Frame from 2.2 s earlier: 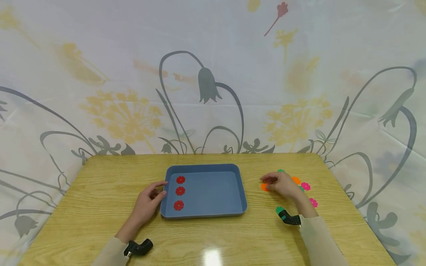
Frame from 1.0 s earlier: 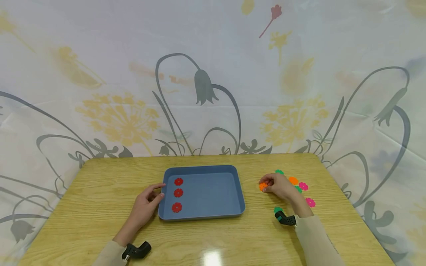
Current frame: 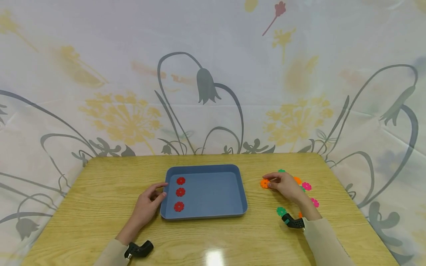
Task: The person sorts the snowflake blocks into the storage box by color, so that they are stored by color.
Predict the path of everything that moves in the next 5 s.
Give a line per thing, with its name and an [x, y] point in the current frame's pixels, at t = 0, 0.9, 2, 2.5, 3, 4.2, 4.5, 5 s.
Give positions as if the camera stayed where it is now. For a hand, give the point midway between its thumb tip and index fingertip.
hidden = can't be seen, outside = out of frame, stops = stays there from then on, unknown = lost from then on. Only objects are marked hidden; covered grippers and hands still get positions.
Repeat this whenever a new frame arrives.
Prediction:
orange snowflake block: [265, 183] [250, 173] [210, 173] [204, 175] [199, 178] [193, 181] stops
right hand: [267, 180] [253, 171] [214, 171] [207, 173] [201, 176] stops

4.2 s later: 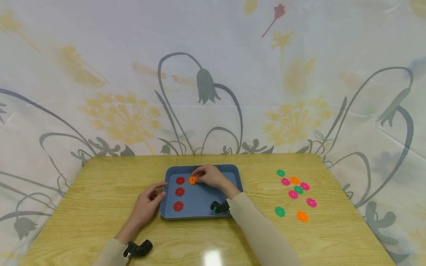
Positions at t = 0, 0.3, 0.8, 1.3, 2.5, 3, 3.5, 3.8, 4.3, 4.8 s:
right hand: [196, 178] [196, 178] [198, 178] [198, 178] [217, 171] [248, 169] [279, 172] [291, 174] stops

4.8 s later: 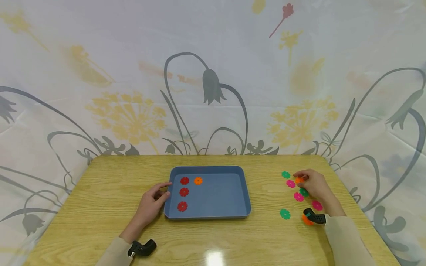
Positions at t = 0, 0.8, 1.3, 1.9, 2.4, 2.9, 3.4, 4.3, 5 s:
orange snowflake block: [300, 180] [297, 178] [286, 173] [266, 175] [251, 175] [234, 175] [221, 176] [205, 184] [200, 191]
right hand: [296, 179] [297, 174] [286, 170] [267, 174] [252, 174] [236, 174] [224, 175] [208, 182] [202, 187]

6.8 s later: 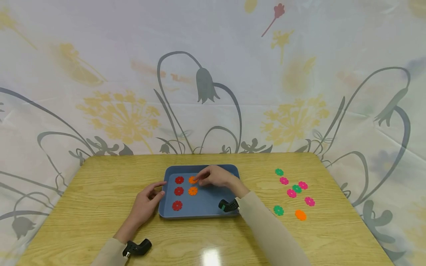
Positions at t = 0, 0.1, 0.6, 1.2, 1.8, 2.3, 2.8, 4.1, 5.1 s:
orange snowflake block: [300, 215] [300, 215] [300, 215] [300, 215] [300, 215] [300, 215] [292, 210] [280, 192] [251, 186]
right hand: [199, 182] [201, 180] [219, 173] [253, 174] [288, 191] [296, 210] [290, 208] [279, 190] [251, 184]

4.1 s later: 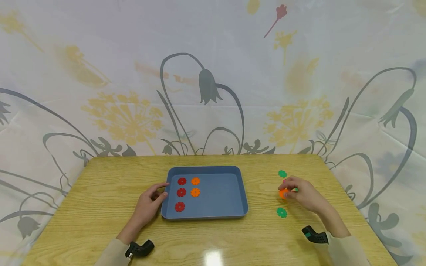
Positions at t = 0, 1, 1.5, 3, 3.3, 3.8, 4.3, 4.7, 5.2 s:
orange snowflake block: [284, 194] [254, 188] [234, 186] [196, 201] [195, 204] stops
right hand: [282, 192] [253, 186] [234, 186] [199, 197] [198, 200] [198, 200] [197, 199] [204, 187] [232, 177]

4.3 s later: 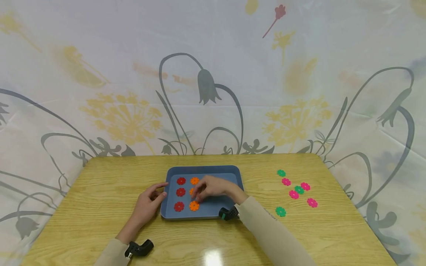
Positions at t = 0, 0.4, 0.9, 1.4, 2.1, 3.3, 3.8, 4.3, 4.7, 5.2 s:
green snowflake block: [281, 211] [281, 211] [281, 211] [281, 211] [281, 211] [279, 210] [278, 209] [278, 203] [271, 192] [257, 183]
right hand: [197, 199] [203, 187] [231, 176] [264, 186] [281, 206] [280, 209] [279, 205] [278, 198] [273, 189] [260, 180]

